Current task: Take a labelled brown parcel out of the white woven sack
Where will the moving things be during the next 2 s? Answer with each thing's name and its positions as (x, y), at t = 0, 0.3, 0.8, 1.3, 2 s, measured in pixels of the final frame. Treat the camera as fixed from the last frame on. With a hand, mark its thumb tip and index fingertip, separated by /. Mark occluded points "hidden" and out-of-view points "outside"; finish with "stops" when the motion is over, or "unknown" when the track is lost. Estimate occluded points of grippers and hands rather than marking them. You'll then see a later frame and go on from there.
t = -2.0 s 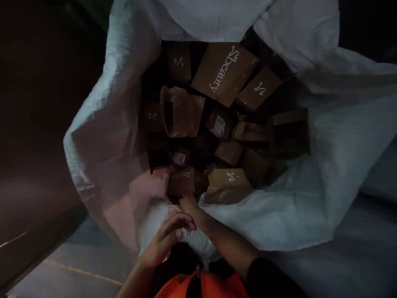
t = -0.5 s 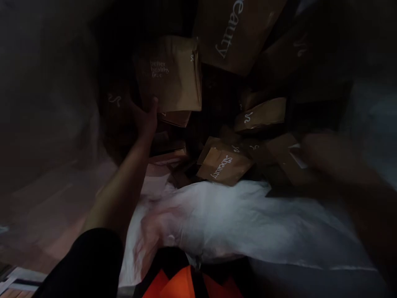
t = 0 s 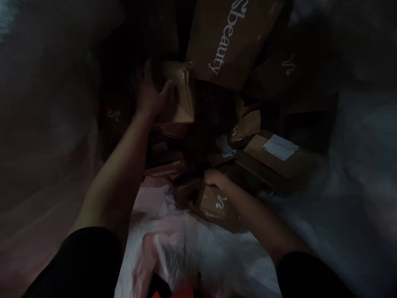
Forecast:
taped brown box with white print: (171, 93) (195, 136) (160, 141) (184, 153) (166, 168)
small brown beauty box: (221, 205) (222, 189) stops
left hand: (172, 88)/(151, 68) (190, 143)/(187, 127) (144, 115)/(146, 111) (189, 140)/(187, 138) (145, 116)/(123, 94)

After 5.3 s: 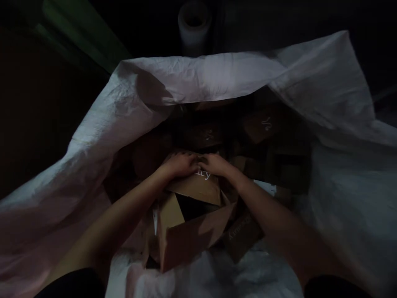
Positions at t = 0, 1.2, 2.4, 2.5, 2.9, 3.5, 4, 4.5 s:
large open beauty box: (194, 211) (183, 230) (187, 236) (189, 235) (189, 228) (188, 226) (246, 244) (196, 193)
small brown beauty box: (243, 232) (243, 232) (243, 232) (243, 232) (243, 232) (243, 232) (243, 232) (244, 220)
open brown box with label: (288, 170) (282, 134) (199, 135) (201, 133) (177, 140) (177, 140) hidden hidden
small tape-covered brown carton: hidden hidden (258, 165) (258, 165) (258, 165) (237, 170) (199, 176) (154, 184)
left hand: (199, 165)/(196, 158) (185, 190)/(185, 177) (187, 190)/(188, 181) (188, 191)/(187, 184) (188, 188)/(188, 177) (181, 179)/(179, 173) outside (212, 251)/(219, 232)
right hand: (200, 163)/(200, 159) (275, 127)/(290, 118) (184, 142)/(180, 142) (172, 146)/(166, 143) (230, 166)/(228, 152) (236, 191)/(243, 186) (189, 198)/(176, 182) (260, 197)/(277, 188)

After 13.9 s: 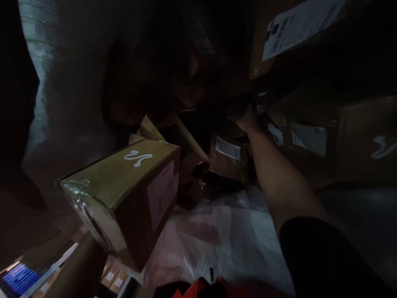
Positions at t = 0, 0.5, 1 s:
small brown parcel with white label: (228, 159) (222, 157) (214, 154)

